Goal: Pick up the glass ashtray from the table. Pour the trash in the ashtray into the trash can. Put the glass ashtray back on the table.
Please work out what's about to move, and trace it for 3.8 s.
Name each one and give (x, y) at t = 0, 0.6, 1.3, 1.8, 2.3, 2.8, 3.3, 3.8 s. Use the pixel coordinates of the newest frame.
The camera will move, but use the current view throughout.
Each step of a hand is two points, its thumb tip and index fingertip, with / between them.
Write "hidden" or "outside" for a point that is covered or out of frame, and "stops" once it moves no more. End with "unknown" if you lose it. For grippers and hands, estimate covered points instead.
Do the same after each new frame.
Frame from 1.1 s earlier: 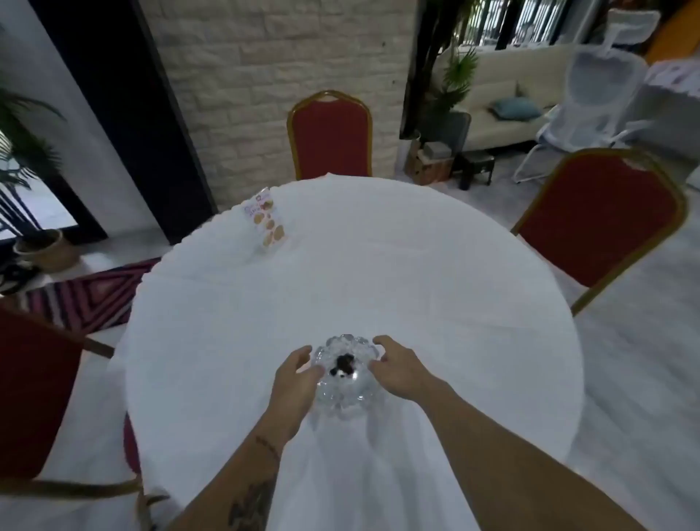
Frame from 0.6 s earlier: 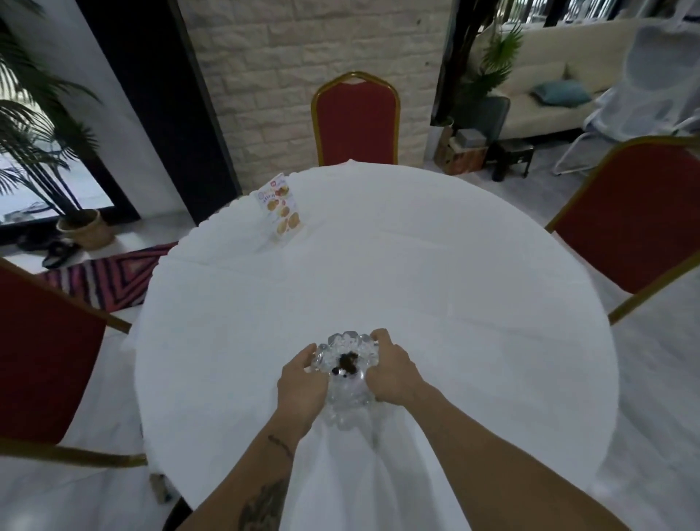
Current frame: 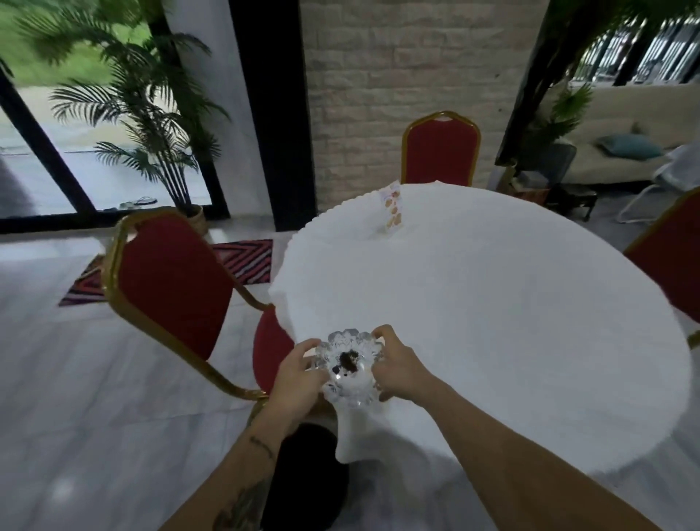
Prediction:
clear glass ashtray: (349, 366) (253, 463) (281, 464) (286, 467) (289, 475) (287, 474) (289, 468) (283, 472)
dark trash scraps: (348, 361) (255, 455) (281, 458) hidden hidden hidden hidden hidden
left hand: (330, 380)/(327, 346) (231, 462)/(231, 441) (268, 454)/(269, 447) (270, 472)/(275, 462) (278, 489)/(280, 468) (270, 485)/(278, 469) (270, 481)/(279, 465) (263, 478)/(272, 464)
right hand: (384, 369)/(370, 339) (282, 455)/(272, 439) (293, 462)/(290, 451) (303, 465)/(298, 449) (308, 477)/(299, 463) (306, 476)/(299, 463) (306, 475)/(299, 460) (301, 466)/(292, 455)

